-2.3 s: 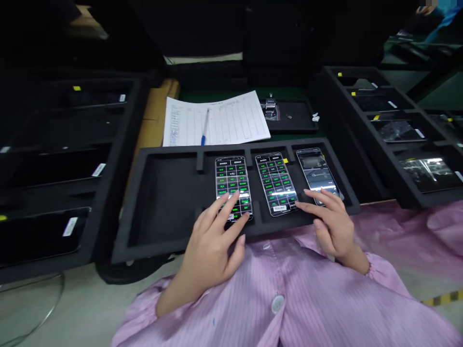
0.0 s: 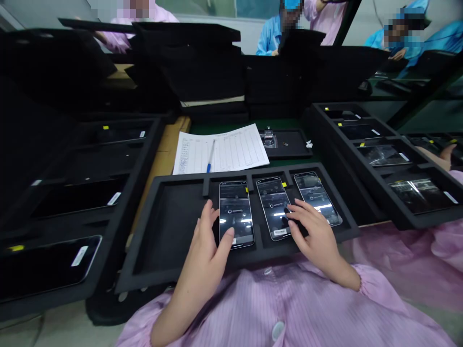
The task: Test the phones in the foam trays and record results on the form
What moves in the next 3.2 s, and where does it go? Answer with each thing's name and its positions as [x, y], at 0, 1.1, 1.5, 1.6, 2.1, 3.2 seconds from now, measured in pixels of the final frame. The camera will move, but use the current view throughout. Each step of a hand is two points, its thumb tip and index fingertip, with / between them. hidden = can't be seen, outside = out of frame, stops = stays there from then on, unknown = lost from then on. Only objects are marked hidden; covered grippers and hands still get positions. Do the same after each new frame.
smartphone with yellow sticker: [236, 213] [235, 215] [236, 214] [236, 214] [241, 217] [219, 209]
left hand: [229, 225]/[208, 201] [218, 219]/[216, 200] [230, 209]/[241, 208] [231, 206]/[242, 207] [237, 229]/[234, 201] [241, 229]/[218, 208]
right hand: [292, 224]/[284, 218] [273, 133]/[268, 128] [273, 213]/[248, 191] [277, 260]/[253, 244] [255, 288]/[248, 257] [246, 250]/[256, 253]

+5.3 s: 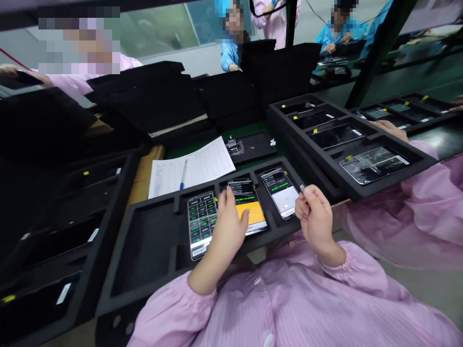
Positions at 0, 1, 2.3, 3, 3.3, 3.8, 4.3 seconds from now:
smartphone with yellow sticker: [281, 192] [281, 173] [276, 189] [266, 192] stops
small metal test plug: [302, 189] [300, 208] [259, 130] [256, 139] hidden hidden hidden
left hand: [249, 206]/[241, 186] [283, 184]/[270, 167] [289, 188]/[279, 176] [175, 217]/[182, 204] [188, 213]/[196, 202] [194, 206]/[188, 199] [225, 203]/[198, 186]
right hand: [304, 188]/[305, 201] [291, 207]/[295, 217] [256, 120]/[274, 137] [252, 140]/[256, 143] [259, 187]/[267, 195] [282, 186]/[293, 180] [267, 191]/[288, 166]

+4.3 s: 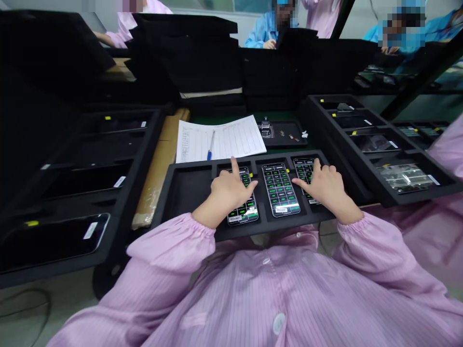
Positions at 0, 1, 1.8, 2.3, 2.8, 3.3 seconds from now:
left hand: [256, 180]/[231, 157] [254, 180]/[232, 155] [206, 187]/[185, 168] [227, 196]/[226, 180] [230, 200]/[232, 184] [240, 199]/[239, 181]
right hand: [294, 179]/[319, 160] [294, 175]/[316, 154] [262, 185]/[285, 160] [263, 185]/[286, 161] [288, 176]/[286, 166] [317, 189]/[302, 183]

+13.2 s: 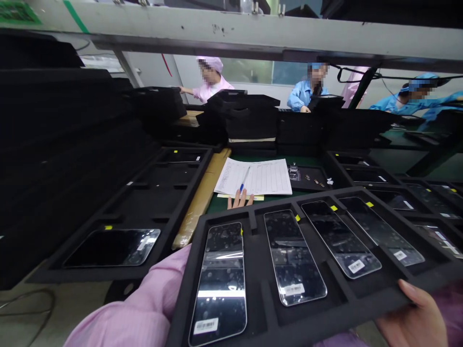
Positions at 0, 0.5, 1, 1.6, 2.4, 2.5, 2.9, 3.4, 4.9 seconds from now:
black foam tray with four phones: [307, 265] [303, 250] [276, 236] [283, 231] stops
right hand: [392, 274]/[377, 256] [383, 273]/[376, 250] [333, 269]/[317, 262] [345, 242]/[343, 244] [321, 220]/[341, 210] [307, 221]/[326, 208] [285, 219]/[306, 201] [288, 218]/[308, 201] [330, 230]/[319, 211]

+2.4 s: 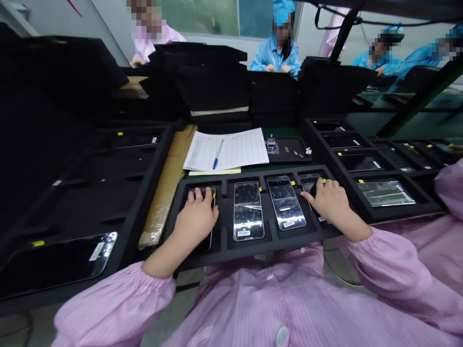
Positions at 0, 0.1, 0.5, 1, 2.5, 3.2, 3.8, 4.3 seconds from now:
left hand: [215, 204]/[209, 188] [231, 202]/[225, 183] [261, 199]/[257, 182] [261, 199]/[257, 182] [183, 225]/[186, 211] [200, 212]/[210, 198] [194, 203]/[197, 190] [196, 202]/[196, 192]
right hand: [300, 192]/[318, 179] [288, 195]/[304, 179] [266, 196]/[286, 175] [268, 195]/[287, 175] [308, 200]/[298, 184] [273, 200]/[258, 192] [331, 191]/[320, 181] [325, 189]/[314, 180]

